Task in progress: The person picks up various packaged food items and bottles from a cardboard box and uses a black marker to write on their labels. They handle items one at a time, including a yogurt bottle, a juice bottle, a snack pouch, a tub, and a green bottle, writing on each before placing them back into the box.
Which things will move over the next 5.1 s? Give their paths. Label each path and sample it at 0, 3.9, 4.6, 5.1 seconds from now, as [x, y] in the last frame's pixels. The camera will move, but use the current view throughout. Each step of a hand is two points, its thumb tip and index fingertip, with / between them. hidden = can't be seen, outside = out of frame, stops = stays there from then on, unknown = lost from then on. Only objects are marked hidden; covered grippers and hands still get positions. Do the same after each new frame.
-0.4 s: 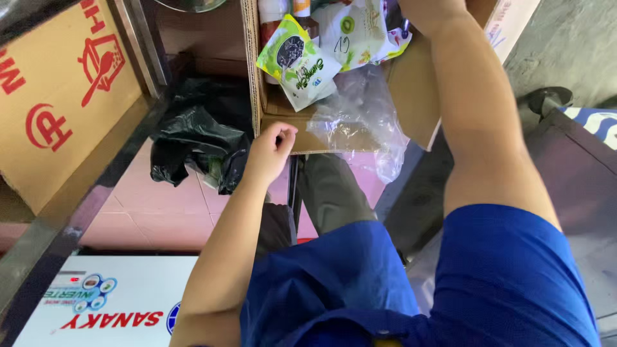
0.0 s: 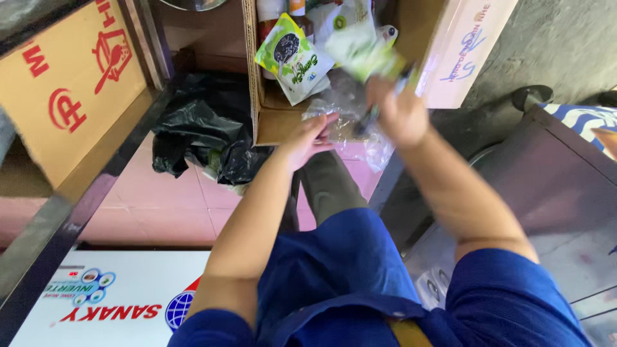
black marker: [378, 106] hidden outside [478, 95]
green and white grass jelly pouch: [364, 53] outside stops

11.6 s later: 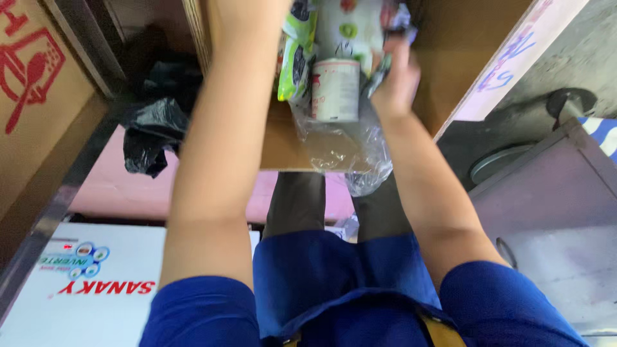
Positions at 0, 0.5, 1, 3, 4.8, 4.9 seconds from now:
black marker: [386, 66] [452, 147] [462, 218] [418, 25] [385, 70] [484, 108]
green and white grass jelly pouch: [295, 67] [306, 61] [320, 110] [362, 145] stops
green and white grass jelly pouch: [301, 17] [305, 22] [338, 97] [349, 54] stops
white fruit-print bag: [357, 31] [416, 54] [411, 131] [366, 15] hidden [448, 59]
clear plastic bag: [345, 145] [345, 145] [345, 145] [345, 145] [187, 123] [271, 133]
right hand: [377, 51]/[387, 47] [426, 114]/[439, 119] [428, 192]/[453, 197] [409, 43]/[431, 11] outside [481, 15]/[505, 20]

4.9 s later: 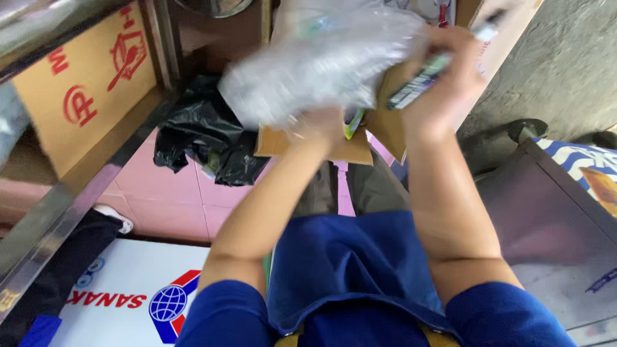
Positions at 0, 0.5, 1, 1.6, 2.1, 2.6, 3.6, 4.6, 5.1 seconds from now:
black marker: [434, 69] [371, 175] [466, 226] [453, 235] [442, 227] [482, 197] [434, 232] [460, 216] [471, 199]
clear plastic bag: [318, 67] [288, 76] [340, 99] [340, 99] [340, 99] [257, 54] [267, 56] [267, 56] [225, 28]
green and clear coconut jelly bag: hidden hidden [328, 149] [363, 171] [362, 149] [363, 84] stops
green and clear coconut jelly bag: hidden hidden hidden hidden hidden hidden [294, 128] [335, 122] [336, 101]
left hand: [349, 92]/[352, 75] [301, 64]/[301, 42] [301, 191]/[313, 165] [331, 233]/[358, 191] [353, 214]/[361, 188] [301, 43]/[298, 40] [256, 152]/[266, 146] [324, 191]/[318, 173] [298, 11]/[301, 1]
right hand: [426, 20]/[436, 18] [348, 173]/[366, 167] [450, 218]/[454, 191] [406, 217]/[417, 208] [414, 222]/[419, 213] [466, 186]/[468, 185] [397, 215]/[410, 201] [430, 209]/[430, 202] [452, 186]/[451, 184]

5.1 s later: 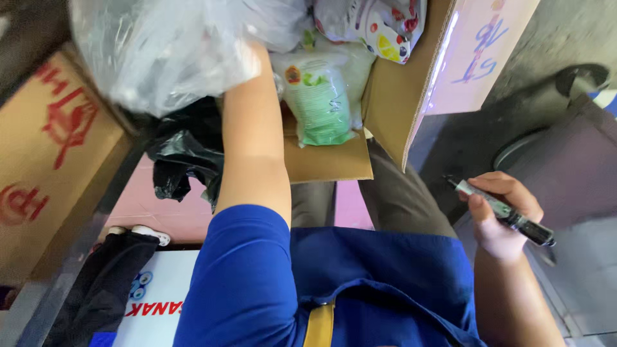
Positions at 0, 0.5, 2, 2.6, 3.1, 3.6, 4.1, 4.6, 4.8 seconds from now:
black marker: [501, 211] [487, 202] outside [493, 341] [514, 283] [385, 280] [300, 295] [329, 247] [274, 281]
clear plastic bag: [169, 48] [178, 72] [199, 121] stops
green and clear coconut jelly bag: hidden hidden [288, 293] [278, 128] [264, 106] stops
green kiwi syrup bottle: hidden hidden hidden hidden [198, 178] [198, 178] [198, 178] [211, 170] [193, 229]
left hand: outside [244, 13]/outside outside/[240, 332] [275, 207]/[228, 162] [276, 225]/[269, 207] [290, 282]/[285, 265] [221, 210]/[239, 204] [220, 158]/[209, 162] [212, 224]/[201, 229]
right hand: [473, 195]/[473, 190] [464, 185]/[464, 180] outside [451, 321]/[460, 319] [463, 273]/[466, 257] [359, 280]/[352, 266] [291, 293]/[284, 281] [319, 237]/[318, 225] [267, 271]/[265, 256]

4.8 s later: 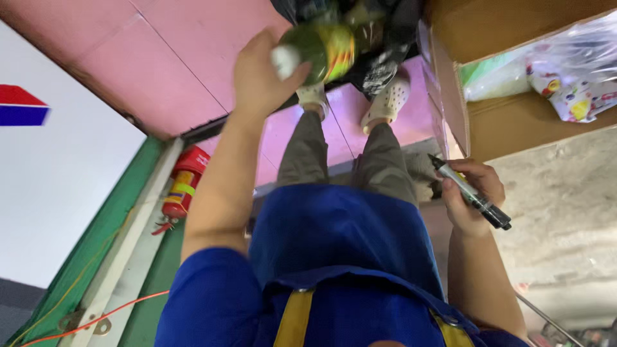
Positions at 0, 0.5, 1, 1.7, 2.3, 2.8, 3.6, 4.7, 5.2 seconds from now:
black marker: [470, 193] [443, 298] [410, 312] [521, 256] [466, 248] [458, 230] [447, 200] [459, 181] [482, 184]
green kiwi syrup bottle: [323, 53] [318, 266] [328, 274] [355, 239] [508, 109] hidden hidden hidden hidden
left hand: [303, 67]/[276, 51] [328, 199]/[335, 197] [341, 203]/[334, 203] [353, 171]/[354, 164] [491, 110]/[458, 88] [386, 109]/[387, 104] [382, 44]/[382, 38] unknown
right hand: [448, 180]/[457, 169] [397, 293]/[403, 276] [366, 309]/[373, 300] [496, 243]/[496, 240] [454, 231]/[458, 231] [441, 217]/[442, 215] [427, 194]/[430, 188] [442, 175]/[444, 170] [453, 172]/[463, 166]

